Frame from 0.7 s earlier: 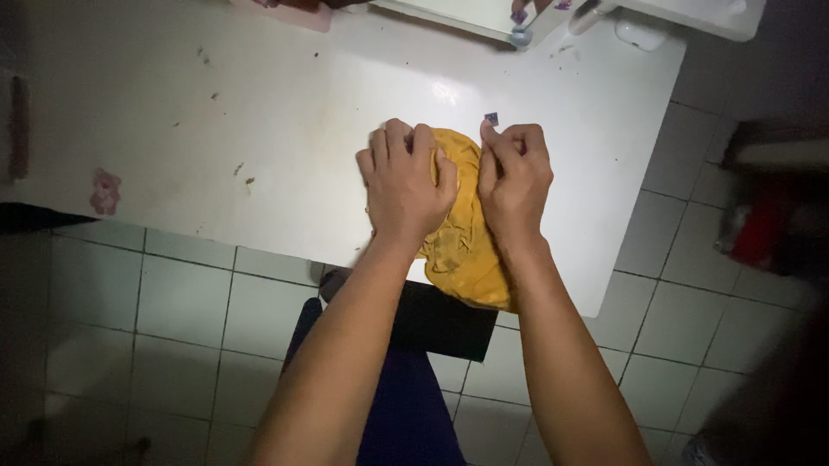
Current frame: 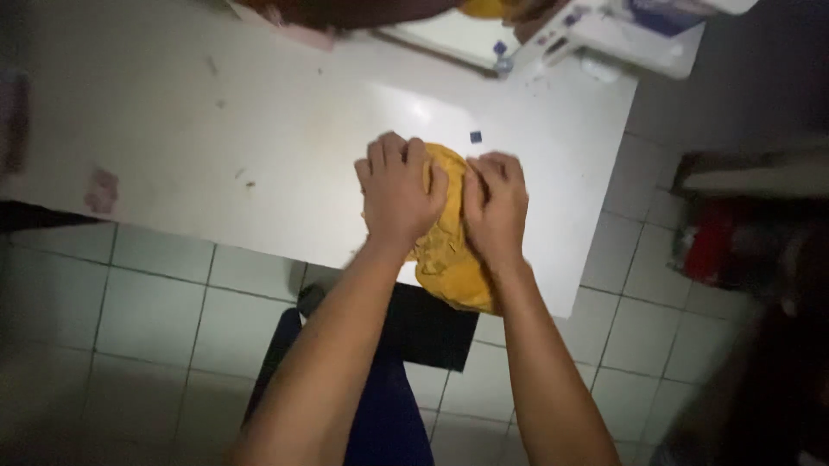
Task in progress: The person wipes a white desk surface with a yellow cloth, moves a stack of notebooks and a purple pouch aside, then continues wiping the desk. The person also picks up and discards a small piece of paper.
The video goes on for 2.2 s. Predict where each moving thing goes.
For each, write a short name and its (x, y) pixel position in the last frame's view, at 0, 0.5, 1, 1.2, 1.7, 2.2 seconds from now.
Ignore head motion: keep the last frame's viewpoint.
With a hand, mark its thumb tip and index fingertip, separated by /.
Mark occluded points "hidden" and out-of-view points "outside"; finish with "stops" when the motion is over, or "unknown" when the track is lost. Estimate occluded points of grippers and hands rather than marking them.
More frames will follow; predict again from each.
yellow cloth: (447, 227) (470, 183) (407, 213) (433, 179) (350, 179) (528, 207)
left hand: (437, 166)/(416, 165) (293, 164)/(282, 142) (281, 175)/(259, 138) (302, 167)/(283, 128) (281, 163)/(253, 120) (350, 196)/(326, 145)
right hand: (472, 169)/(467, 159) (446, 163)/(495, 138) (381, 215)/(413, 176) (413, 166)/(455, 130) (334, 188)/(357, 139) (530, 208)/(558, 178)

